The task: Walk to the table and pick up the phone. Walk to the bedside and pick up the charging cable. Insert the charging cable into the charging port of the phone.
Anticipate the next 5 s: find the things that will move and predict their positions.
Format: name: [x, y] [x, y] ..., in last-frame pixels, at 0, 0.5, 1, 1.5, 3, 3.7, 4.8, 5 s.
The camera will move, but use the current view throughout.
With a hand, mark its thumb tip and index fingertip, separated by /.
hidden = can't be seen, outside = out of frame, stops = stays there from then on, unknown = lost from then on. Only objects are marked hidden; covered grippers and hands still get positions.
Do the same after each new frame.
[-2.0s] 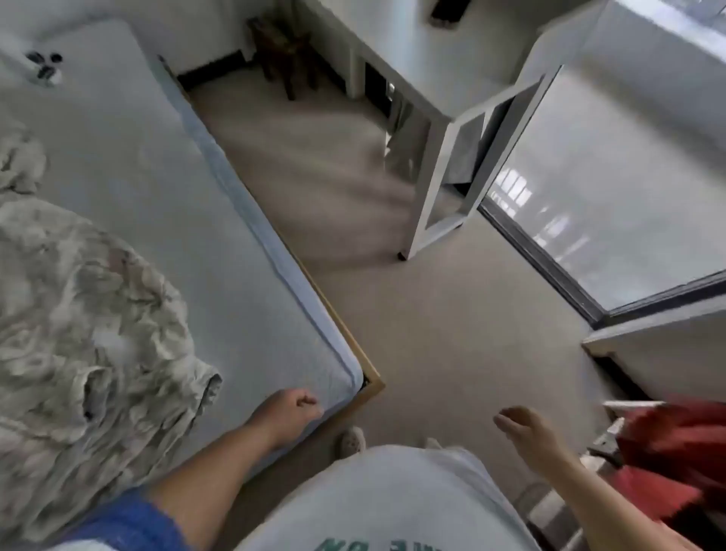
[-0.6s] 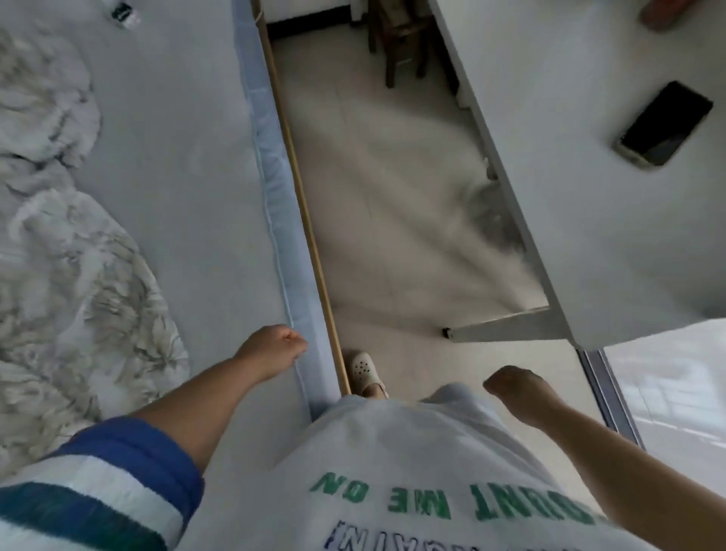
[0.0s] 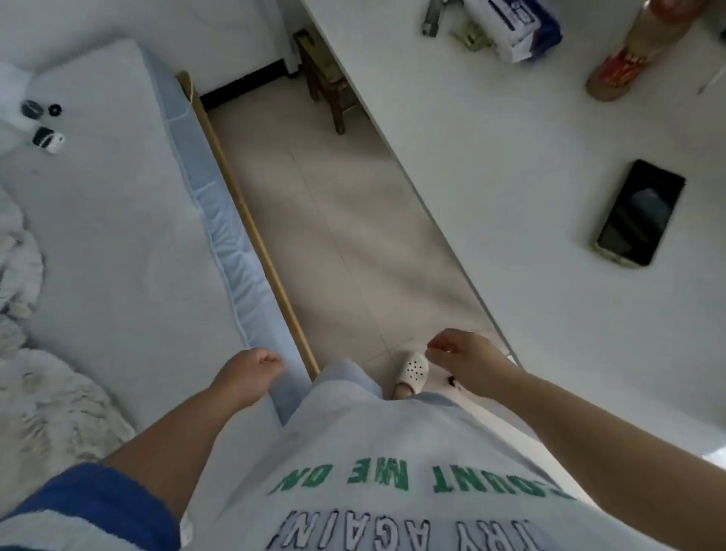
black smartphone in clear case: [640, 214] [640, 214] [630, 227] [528, 241] [111, 190] [82, 170] [116, 163] [66, 150]
white charging cable: hidden [176, 123] [176, 123] [176, 123] [176, 123] [176, 123] [165, 145] [138, 133]
left hand: [285, 361]/[283, 366] [359, 220]/[357, 220] [425, 201]/[432, 199] [538, 225]/[529, 254] [109, 156]/[117, 177] [55, 134]/[74, 164] [74, 149]/[94, 154] [16, 135]/[49, 145]
right hand: [426, 350]/[425, 350] [588, 224]/[645, 231] [589, 239]/[644, 260] [517, 273]/[512, 284] [226, 91]/[243, 98] [116, 52]/[138, 54] [51, 144]/[50, 142] [31, 130]/[32, 127]

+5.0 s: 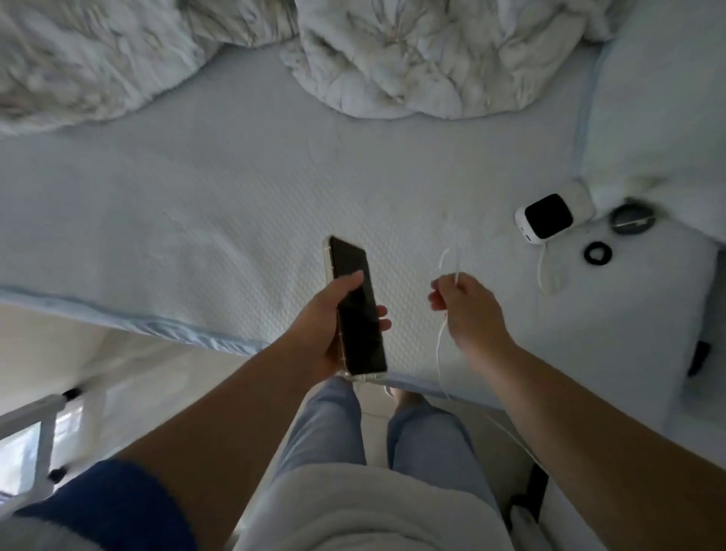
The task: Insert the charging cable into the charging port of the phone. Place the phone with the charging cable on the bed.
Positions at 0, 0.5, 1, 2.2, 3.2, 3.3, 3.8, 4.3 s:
black smartphone in clear case: [356, 308] [362, 288] outside [483, 387] [359, 405] [357, 404] [424, 453] [450, 492]
white charging cable: [439, 358] [418, 366] [419, 465] [591, 530] [503, 494] [453, 506] [393, 497] [335, 498]
left hand: [366, 281]/[374, 291] [307, 194]/[426, 210] unknown
right hand: [443, 273]/[430, 287] [417, 429]/[398, 439] [548, 386]/[545, 445] unknown

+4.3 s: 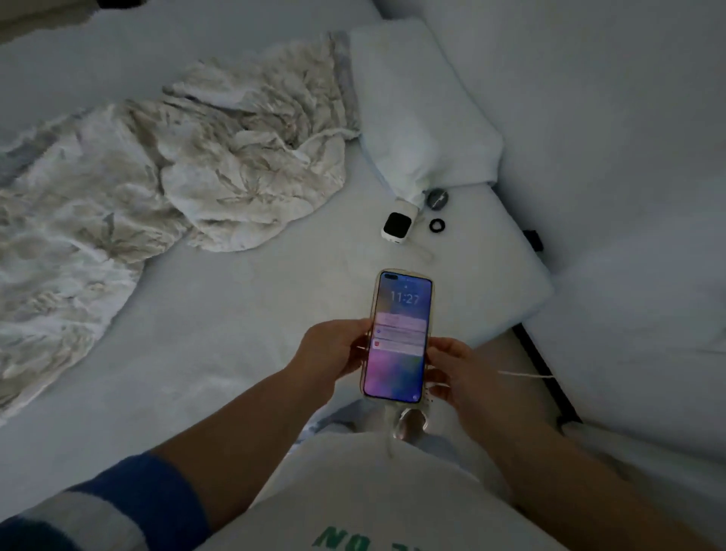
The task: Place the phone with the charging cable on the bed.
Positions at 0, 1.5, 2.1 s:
black smartphone in clear case: [398, 337] [467, 299] [470, 273]
white charging cable: [391, 443] [529, 323] [530, 313]
left hand: [372, 322]/[382, 333] [455, 296]/[462, 299] [463, 277]/[468, 276]
right hand: [425, 347]/[416, 347] [475, 315]/[471, 306] [475, 292]/[471, 289]

